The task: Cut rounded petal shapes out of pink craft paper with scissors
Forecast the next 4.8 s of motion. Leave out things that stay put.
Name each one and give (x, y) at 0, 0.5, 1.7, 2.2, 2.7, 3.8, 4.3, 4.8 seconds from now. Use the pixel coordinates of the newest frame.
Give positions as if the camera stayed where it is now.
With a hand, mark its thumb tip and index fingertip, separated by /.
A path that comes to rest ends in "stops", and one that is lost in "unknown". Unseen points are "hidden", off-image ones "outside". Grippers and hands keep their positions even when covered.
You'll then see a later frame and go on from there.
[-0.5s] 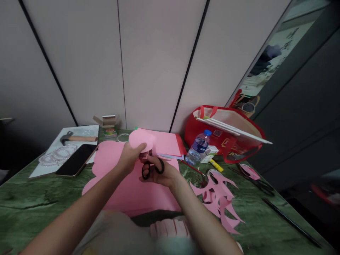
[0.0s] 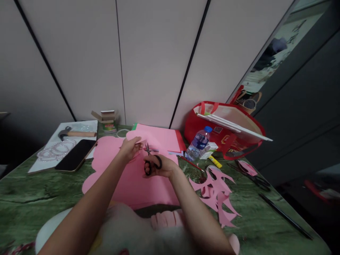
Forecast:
round pink paper petal: (136, 141) (133, 145) (139, 153) stops
right hand: (144, 157)/(145, 162) (146, 159)/(148, 159) (145, 161)/(149, 163) (145, 166)/(150, 164) (144, 166)/(148, 165) (146, 164)/(150, 165) stops

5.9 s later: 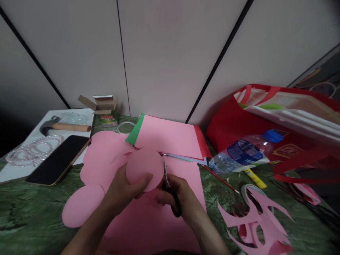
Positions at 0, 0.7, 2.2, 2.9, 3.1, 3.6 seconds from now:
left hand: (153, 174)/(147, 178) (155, 175)/(150, 174) (148, 171)/(144, 172) (145, 167)/(139, 175) (146, 169)/(137, 179) (147, 171)/(139, 180)

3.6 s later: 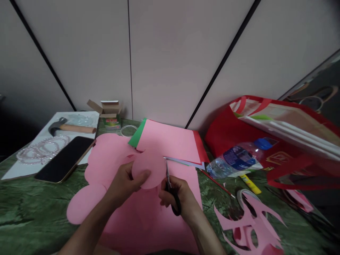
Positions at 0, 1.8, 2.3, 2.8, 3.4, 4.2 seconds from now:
black-handled scissors: (171, 188) hidden hidden (305, 215) (224, 233) (192, 218)
round pink paper petal: (149, 169) (146, 166) (150, 167) (147, 166) (140, 165) (157, 185)
pink paper sheet with cut-out holes: (252, 225) hidden hidden (251, 213) outside outside
left hand: (150, 172)/(142, 179) (147, 170)/(146, 184) (151, 171)/(149, 183) (148, 170)/(147, 181) (143, 171)/(142, 189) (161, 192)/(154, 216)

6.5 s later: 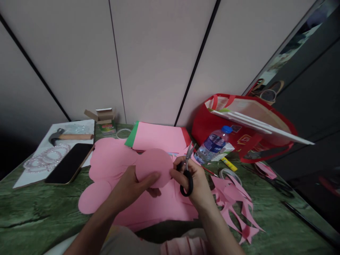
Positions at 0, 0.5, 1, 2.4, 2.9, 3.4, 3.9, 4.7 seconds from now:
black-handled scissors: (186, 171) (178, 176) (172, 183) (178, 178) (179, 176) (173, 183) stops
round pink paper petal: (154, 168) (146, 167) (149, 167) (146, 165) (149, 168) (147, 168) (146, 169) (147, 172)
left hand: (160, 172)/(159, 186) (151, 165)/(151, 178) (152, 164)/(149, 181) (149, 162)/(149, 180) (153, 167)/(151, 180) (151, 168)/(145, 185) (150, 167)/(143, 187) (152, 171)/(145, 186)
right hand: (169, 173)/(176, 169) (164, 182)/(167, 176) (159, 196)/(162, 188) (159, 187)/(167, 179) (164, 181)/(169, 178) (159, 197)/(165, 188) (160, 193)/(167, 190) (161, 203)/(167, 193)

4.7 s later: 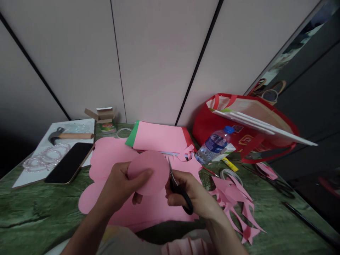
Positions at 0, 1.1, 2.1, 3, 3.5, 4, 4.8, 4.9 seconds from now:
black-handled scissors: (175, 186) (189, 174) hidden (194, 168) (196, 167) (195, 168) (194, 164) (194, 164)
round pink paper petal: (148, 173) (156, 166) (151, 159) (146, 166) (132, 155) (108, 146) stops
pink paper sheet with cut-out holes: (190, 172) (190, 172) hidden (185, 182) (182, 181) (181, 181) (175, 177) (175, 172)
left hand: (154, 171)/(147, 187) (158, 168)/(156, 183) (153, 164)/(154, 174) (147, 171)/(143, 171) (132, 158)/(129, 156) (97, 152)/(84, 143) (92, 156)/(62, 153) (92, 157)/(61, 154)
right hand: (163, 204)/(169, 193) (171, 169)/(181, 167) unknown

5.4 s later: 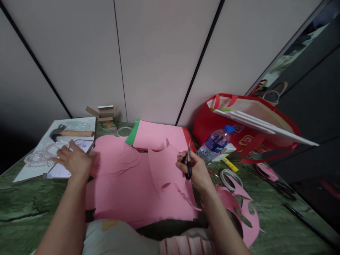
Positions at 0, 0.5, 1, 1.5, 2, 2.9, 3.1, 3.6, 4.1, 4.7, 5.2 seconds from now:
black-handled scissors: (188, 161) (196, 159) (164, 180) (171, 170) (168, 173) stops
pink paper sheet with cut-out holes: (166, 169) (169, 156) (135, 146) (149, 154) (146, 155) (146, 156) (146, 155) (147, 155) stops
left hand: (101, 149)/(77, 141) (159, 163)/(164, 167) (142, 148)/(144, 154) (154, 163)/(152, 164) (152, 166)/(151, 169) (156, 163)/(154, 158) (156, 163)/(154, 159) (156, 165)/(156, 170) (157, 164)/(156, 161) stops
right hand: (177, 164)/(183, 158) (184, 157)/(191, 152) (157, 190)/(156, 179) (159, 174)/(164, 172) (156, 178)/(164, 177) (155, 178)/(161, 172) (155, 180)/(160, 173) (155, 179)/(161, 173) stops

